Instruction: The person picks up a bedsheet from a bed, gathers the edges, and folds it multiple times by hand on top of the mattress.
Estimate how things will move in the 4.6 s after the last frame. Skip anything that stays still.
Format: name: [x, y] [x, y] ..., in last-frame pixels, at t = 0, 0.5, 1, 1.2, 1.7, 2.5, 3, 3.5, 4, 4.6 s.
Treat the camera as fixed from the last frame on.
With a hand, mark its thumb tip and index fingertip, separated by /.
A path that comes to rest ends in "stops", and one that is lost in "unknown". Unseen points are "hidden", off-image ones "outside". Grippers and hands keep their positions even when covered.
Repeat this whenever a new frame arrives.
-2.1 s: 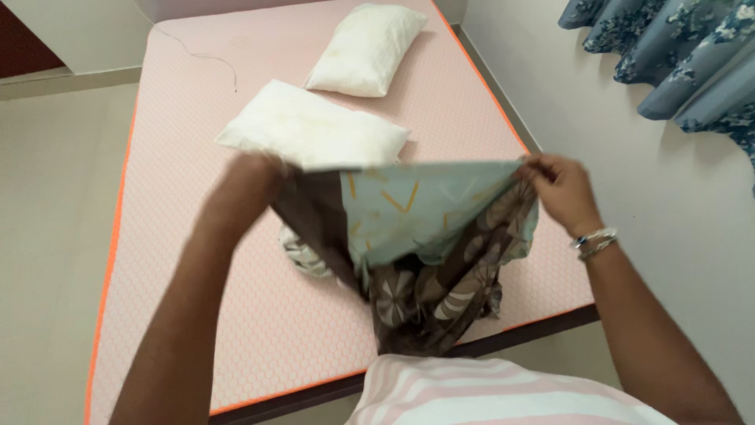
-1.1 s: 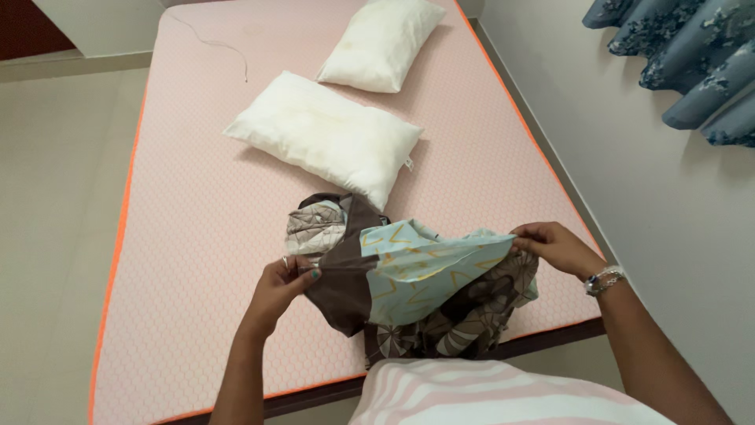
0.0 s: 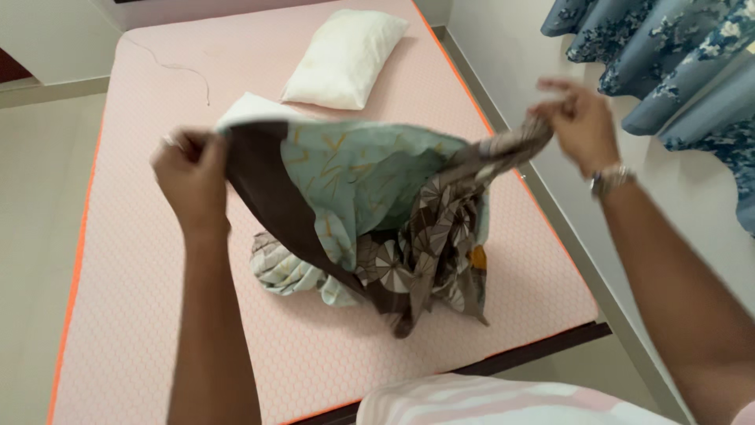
brown and light blue patterned bedsheet: [372, 213] [384, 251] [381, 255] [383, 255] [379, 256] [380, 260] [378, 261] [381, 262] [387, 266] [371, 291]
left hand: [224, 133]/[219, 146] [377, 292]/[374, 294] [400, 314]/[402, 301] [397, 312]/[397, 305] [396, 318]/[398, 302] [393, 323]/[396, 318] [390, 316]/[394, 313] [396, 328]/[393, 315] [351, 325]/[355, 318] [212, 404]/[207, 398]
right hand: [542, 111]/[543, 90] [425, 304]/[423, 283] [417, 313]/[423, 301] [411, 319]/[419, 305] [409, 319]/[414, 306] [406, 326]/[406, 311] [410, 323]/[409, 319] [405, 318]/[408, 312] [391, 323]/[393, 318] [393, 337]/[403, 337]

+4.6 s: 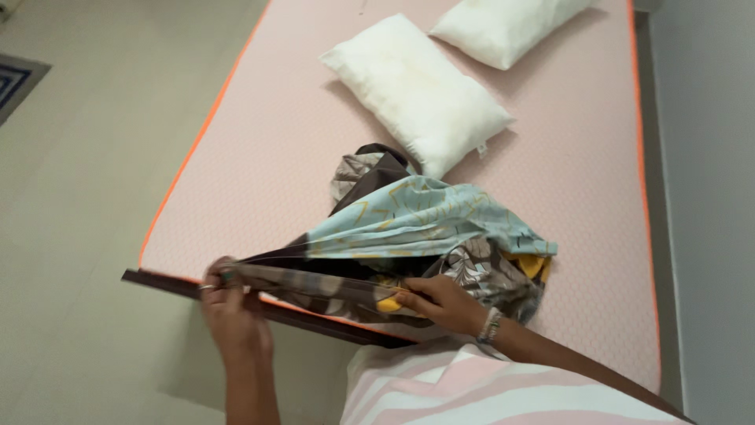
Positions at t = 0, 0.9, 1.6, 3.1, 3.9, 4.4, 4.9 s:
left hand: [234, 267]/[233, 261] [215, 289]/[215, 288] [213, 281]/[214, 279] [204, 281]/[203, 281] [218, 282]/[216, 280] [214, 285]/[212, 284] [206, 295]/[204, 295]
right hand: [402, 299]/[412, 304] [433, 298]/[429, 286] [419, 312]/[424, 303] [408, 278]/[402, 274] [406, 280]/[392, 268] [445, 272]/[437, 266] [442, 277]/[440, 268]

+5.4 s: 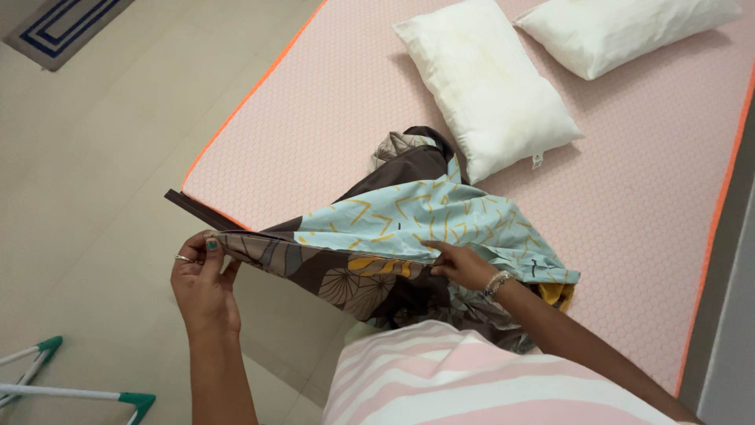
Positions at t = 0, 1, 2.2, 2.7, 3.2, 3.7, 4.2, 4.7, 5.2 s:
brown and light blue patterned bedsheet: [403, 242] [396, 252] [367, 222] [380, 227] [397, 249] [408, 257] [366, 245] [392, 254] [420, 212]
left hand: [214, 238]/[212, 236] [228, 207]/[228, 205] [312, 224]/[324, 201] [340, 264]/[349, 253] [361, 276]/[363, 272] [347, 247]/[352, 240] [284, 192]/[282, 192] [408, 168]/[407, 163] [411, 102]/[405, 102]
right hand: [434, 272]/[422, 242] [506, 246]/[509, 235] [372, 249]/[373, 235] [351, 270]/[353, 265] [372, 294]/[382, 289] [403, 311]/[418, 295] [405, 300]/[411, 293] [406, 303]/[433, 300] [448, 319]/[484, 324]

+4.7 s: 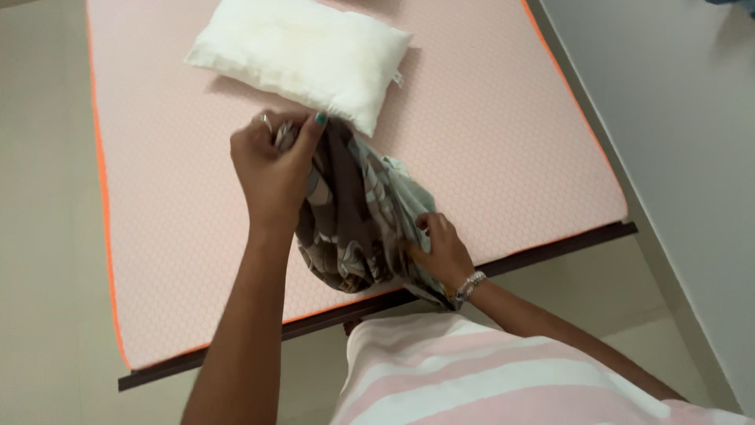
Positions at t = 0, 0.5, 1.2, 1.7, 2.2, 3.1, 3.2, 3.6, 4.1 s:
brown and light blue patterned bedsheet: [363, 213] [351, 165] [281, 183] [250, 223] [256, 263] [260, 288] [268, 286] [289, 278] [265, 292]
left hand: [319, 117]/[314, 117] [279, 39]/[272, 47] outside outside [131, 189]/[136, 193] [219, 264]/[221, 251] [227, 281]/[235, 269] [224, 326]/[230, 310] [181, 395]/[186, 372]
right hand: [405, 246]/[419, 224] [438, 233]/[462, 212] [467, 171]/[476, 188] [434, 208]/[444, 189] [292, 204]/[291, 190] [262, 256]/[260, 251] [275, 274]/[276, 268] [333, 350]/[322, 324] [282, 304]/[276, 295]

